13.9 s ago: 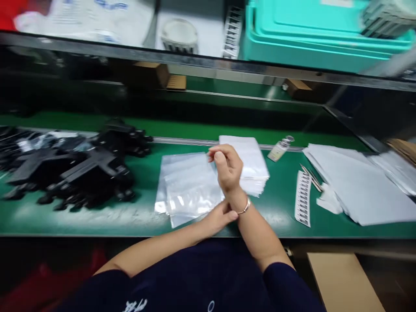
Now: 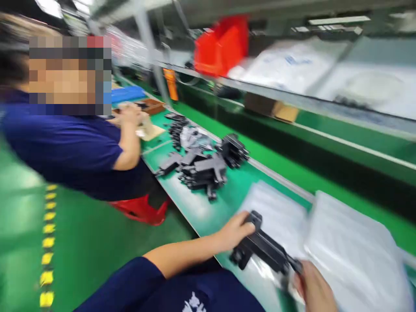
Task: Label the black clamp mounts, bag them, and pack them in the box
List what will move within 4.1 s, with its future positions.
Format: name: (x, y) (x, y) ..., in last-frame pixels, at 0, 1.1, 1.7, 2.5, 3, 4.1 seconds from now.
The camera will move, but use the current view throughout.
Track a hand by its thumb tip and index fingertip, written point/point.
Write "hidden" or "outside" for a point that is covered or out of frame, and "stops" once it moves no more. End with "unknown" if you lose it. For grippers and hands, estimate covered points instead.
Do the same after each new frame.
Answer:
black clamp mount: (261, 247) (277, 260) (278, 255) (257, 217) (267, 237) (280, 271)
left hand: (258, 229)/(256, 227) (269, 228)/(268, 231) (278, 263)/(270, 238) (249, 204)/(247, 201) (256, 224)/(254, 214) (258, 273)/(267, 240)

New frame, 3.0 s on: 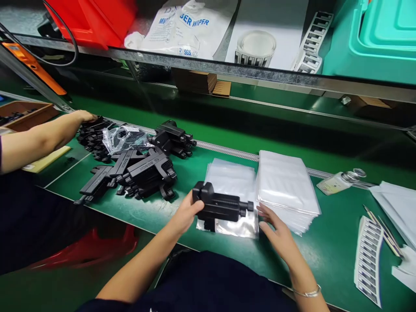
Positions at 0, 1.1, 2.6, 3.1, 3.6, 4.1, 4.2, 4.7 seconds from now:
black clamp mount: (220, 205) (231, 227) (237, 228) (232, 226) (230, 221) (226, 219) (225, 220) (231, 222)
left hand: (205, 200)/(206, 191) (210, 242)/(218, 209) (221, 247)/(222, 205) (217, 239)/(219, 207) (218, 222)/(220, 200) (215, 221)/(213, 202) (215, 216)/(213, 201) (221, 221)/(216, 200)
right hand: (257, 222)/(256, 204) (247, 244)/(252, 216) (254, 240)/(261, 215) (248, 232)/(256, 211) (254, 232)/(256, 213) (259, 219)/(252, 216) (257, 223)/(253, 218) (266, 222)/(260, 226)

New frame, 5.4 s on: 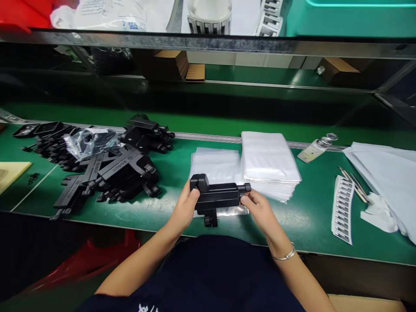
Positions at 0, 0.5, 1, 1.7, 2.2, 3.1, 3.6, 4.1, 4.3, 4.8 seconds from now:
black clamp mount: (216, 197) (220, 193) (220, 192) (223, 191) (210, 179) (234, 198) (239, 198) (228, 196) (228, 196) (214, 205)
left hand: (197, 186)/(202, 178) (198, 184)/(205, 180) (200, 181)/(206, 178) (203, 180)/(209, 177) (189, 166)/(197, 169) (227, 199)/(225, 167) (216, 220)/(220, 179) (203, 189)/(217, 190) (202, 188)/(214, 190) (210, 180)/(221, 183)
right hand: (241, 196)/(240, 201) (242, 188)/(238, 191) (242, 188)/(239, 187) (244, 189)/(241, 190) (239, 206)/(229, 193) (247, 190)/(234, 191) (255, 203)/(252, 186) (249, 199)/(247, 194) (247, 199)/(246, 194) (224, 219)/(223, 198)

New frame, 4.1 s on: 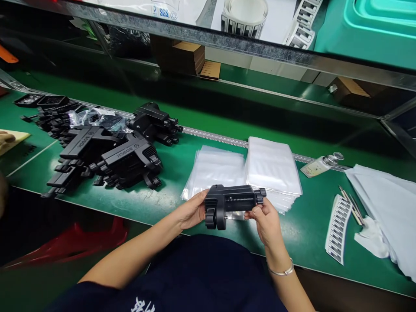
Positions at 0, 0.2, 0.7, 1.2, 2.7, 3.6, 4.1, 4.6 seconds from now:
black clamp mount: (231, 200) (231, 200) (215, 207) (210, 192) (221, 191) (212, 204) stops
small barcode label: hidden hidden hidden hidden (320, 249) (219, 205) stops
left hand: (209, 189)/(221, 192) (207, 189)/(218, 191) (214, 181)/(224, 185) (213, 184)/(209, 167) (246, 188)/(247, 182) (208, 198)/(216, 190) (208, 198)/(217, 190) (207, 202)/(215, 194)
right hand: (253, 206)/(249, 200) (251, 206)/(249, 200) (225, 223)/(227, 202) (345, 257)/(353, 267) (331, 255)/(323, 255) (223, 200)/(227, 207) stops

